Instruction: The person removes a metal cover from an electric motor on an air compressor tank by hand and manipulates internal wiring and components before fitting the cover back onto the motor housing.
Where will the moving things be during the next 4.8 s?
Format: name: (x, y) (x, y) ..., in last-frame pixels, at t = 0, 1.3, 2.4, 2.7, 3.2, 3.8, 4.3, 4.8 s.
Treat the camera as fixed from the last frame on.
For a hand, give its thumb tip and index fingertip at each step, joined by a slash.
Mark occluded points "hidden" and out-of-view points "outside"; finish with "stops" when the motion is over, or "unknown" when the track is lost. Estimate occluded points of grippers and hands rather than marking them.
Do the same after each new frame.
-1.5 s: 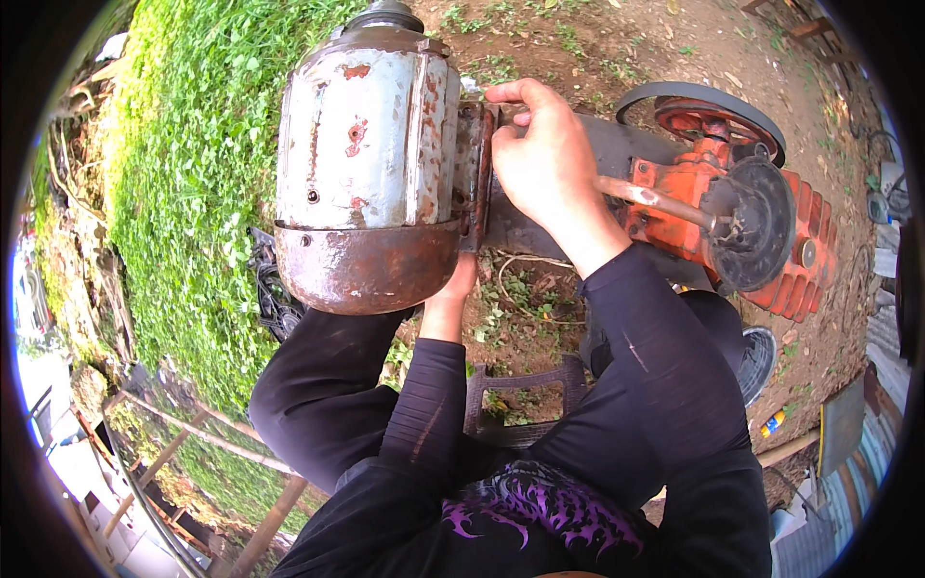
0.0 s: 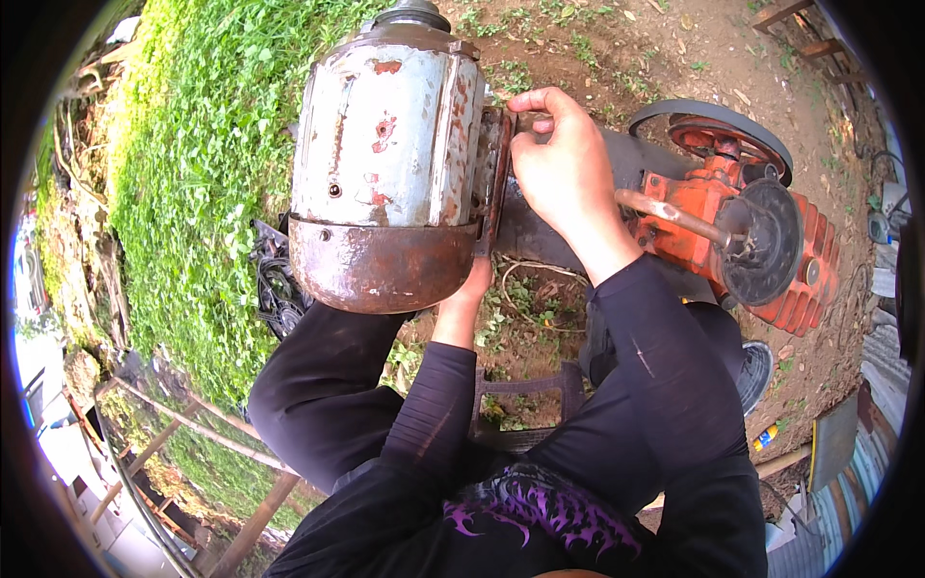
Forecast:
left hand: (489, 230)/(475, 203) (478, 234)/(481, 205) (468, 237)/(478, 203) (480, 237)/(466, 209) (486, 232)/(468, 205) stops

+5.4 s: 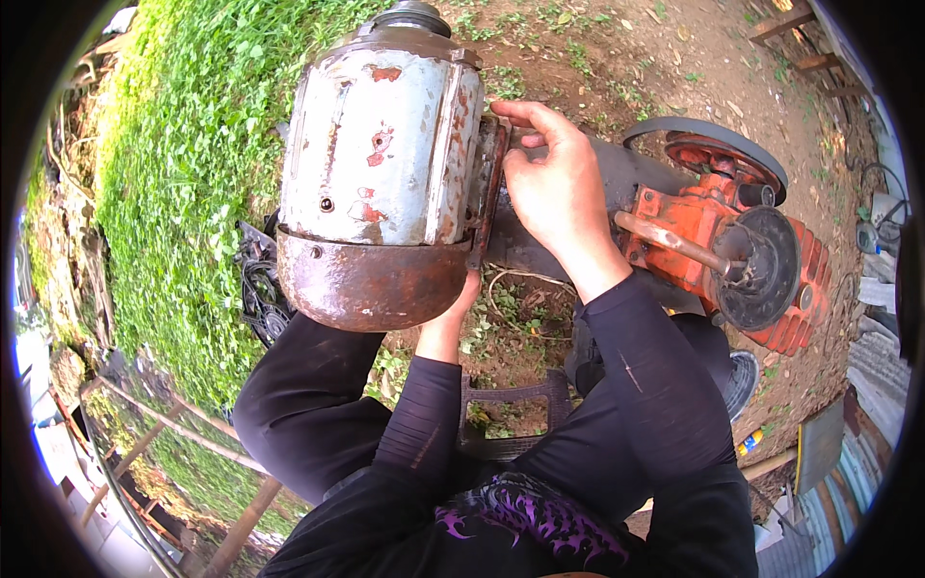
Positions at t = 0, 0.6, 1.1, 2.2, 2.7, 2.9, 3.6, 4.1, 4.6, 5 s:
left hand: (469, 254)/(458, 229) (476, 243)/(462, 217) (472, 255)/(459, 227) (468, 255)/(462, 227) (465, 257)/(461, 227) (462, 253)/(459, 227) (451, 230)/(453, 203) (453, 228)/(453, 199) (458, 228)/(455, 201) (465, 229)/(439, 204)
right hand: (518, 153)/(500, 113) (518, 154)/(498, 111) (516, 155)/(497, 110) (517, 165)/(512, 125) (507, 173)/(506, 116) (513, 176)/(518, 116) (549, 237)/(532, 185) (539, 233)/(524, 186) (530, 230)/(515, 185) (532, 226)/(519, 183)

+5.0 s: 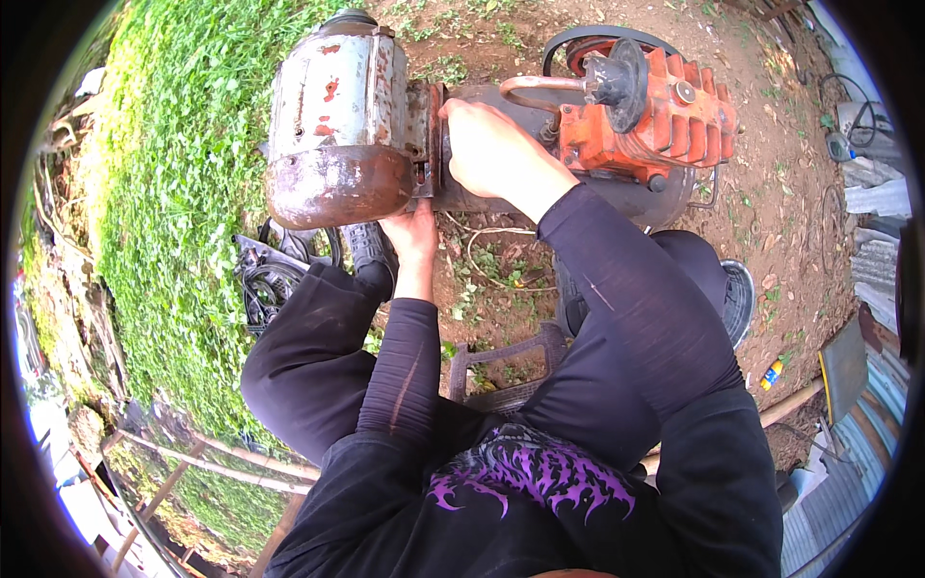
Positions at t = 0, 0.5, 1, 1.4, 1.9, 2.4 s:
small metal bolt: hidden hidden hidden (393, 228) (379, 235) (212, 184)
left hand: (426, 186)/(401, 170) (426, 185)/(409, 171) (421, 190)/(402, 175) (394, 218)/(403, 220) (350, 220)/(359, 224) (209, 175)/(201, 168)
right hand: (466, 149)/(452, 122) (466, 148)/(452, 121) (440, 125)/(447, 101) (463, 163)/(474, 157) (548, 197)/(544, 188) (471, 194)/(479, 186)

